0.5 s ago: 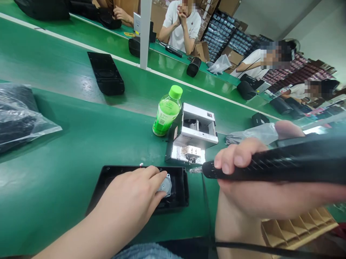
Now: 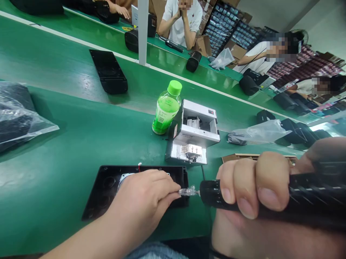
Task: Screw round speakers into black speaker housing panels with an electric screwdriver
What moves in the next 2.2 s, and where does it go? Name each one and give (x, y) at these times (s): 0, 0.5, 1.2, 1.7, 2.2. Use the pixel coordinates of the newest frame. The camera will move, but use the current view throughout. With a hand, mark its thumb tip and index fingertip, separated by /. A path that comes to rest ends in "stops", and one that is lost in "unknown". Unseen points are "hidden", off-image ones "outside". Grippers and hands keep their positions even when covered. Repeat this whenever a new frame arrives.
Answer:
black electric screwdriver: (282, 170) (271, 175) (230, 155) (222, 153) (224, 156)
left hand: (177, 187)/(180, 193) (161, 191)/(166, 177) (156, 194)/(162, 183) (158, 191)/(163, 182) (157, 193)/(160, 188)

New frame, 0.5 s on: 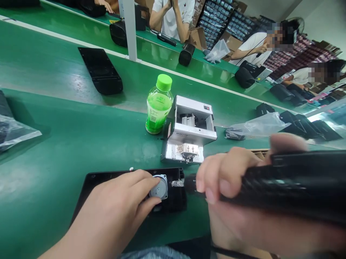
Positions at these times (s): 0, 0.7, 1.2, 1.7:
black electric screwdriver: (276, 186) (227, 158) (218, 155) (220, 160)
left hand: (156, 196)/(162, 181) (152, 198)/(158, 186) (153, 195)/(159, 185) (153, 197)/(156, 192)

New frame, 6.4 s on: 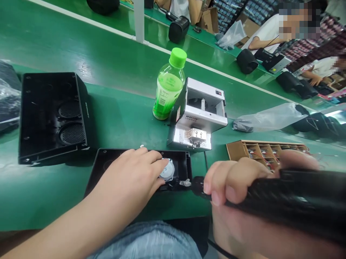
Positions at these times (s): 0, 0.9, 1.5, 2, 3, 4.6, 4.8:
black electric screwdriver: hidden (237, 186) (236, 224) (326, 131) (242, 176) (283, 161) (279, 170)
black housing with two round speakers: (141, 172) (140, 171) (141, 176) (154, 181) stops
left hand: (159, 176)/(165, 167) (158, 176)/(166, 168) (158, 179)/(164, 170) (165, 186)/(176, 175) (166, 205)/(172, 191) (157, 202)/(163, 203) (160, 205)/(167, 205)

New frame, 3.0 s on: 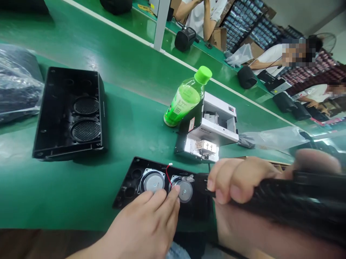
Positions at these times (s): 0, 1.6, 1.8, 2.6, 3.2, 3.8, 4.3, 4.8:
black electric screwdriver: (281, 200) (322, 191) (318, 199) (301, 237) (234, 231) (227, 234) (220, 257) outside
left hand: (172, 215)/(178, 200) (161, 211)/(167, 213) (165, 215)/(171, 215) (147, 204)/(160, 184) (150, 206)/(158, 188) (150, 206)/(158, 188) (149, 207)/(158, 188) (148, 208)/(158, 190)

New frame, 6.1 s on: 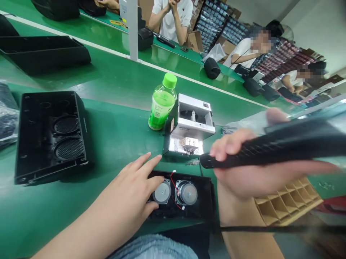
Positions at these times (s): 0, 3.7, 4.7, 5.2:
black electric screwdriver: (276, 146) (248, 231) (235, 224) (219, 254)
left hand: (149, 198)/(161, 182) (157, 197)/(165, 185) stops
right hand: outside/(264, 108) (253, 214)/(240, 232) (242, 192)/(228, 205) (213, 231)/(205, 251)

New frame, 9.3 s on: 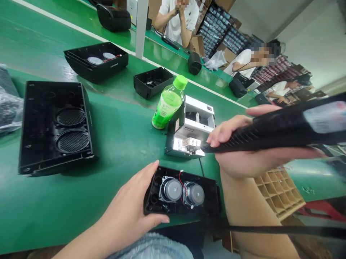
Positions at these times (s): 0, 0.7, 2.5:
black electric screwdriver: (278, 129) (274, 119) (205, 221)
left hand: (161, 210)/(156, 162) (163, 211)/(157, 163) (171, 223)/(161, 163)
right hand: outside/(263, 110) (315, 123)/(241, 108) (211, 186)/(187, 227)

